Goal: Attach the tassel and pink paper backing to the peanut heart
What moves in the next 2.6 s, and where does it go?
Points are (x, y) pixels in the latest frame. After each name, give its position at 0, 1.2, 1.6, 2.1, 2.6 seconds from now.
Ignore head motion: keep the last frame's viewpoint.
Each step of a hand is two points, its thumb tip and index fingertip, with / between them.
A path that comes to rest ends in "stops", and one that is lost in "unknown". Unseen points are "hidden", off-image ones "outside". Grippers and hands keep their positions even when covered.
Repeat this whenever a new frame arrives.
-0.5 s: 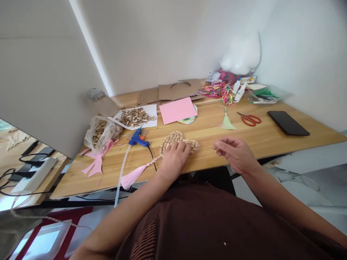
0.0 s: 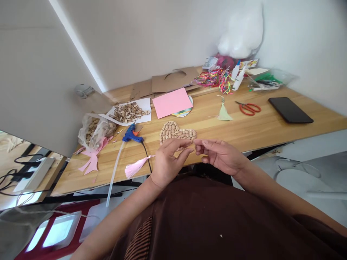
left hand: (191, 149)/(191, 144) (177, 156)/(180, 154) (177, 157)/(179, 157) (177, 155)/(178, 158) (183, 153)/(183, 152)
right hand: (203, 142)/(195, 143) (193, 157)/(183, 156) (190, 161)/(181, 161) (187, 164)/(180, 157) (196, 158)/(188, 151)

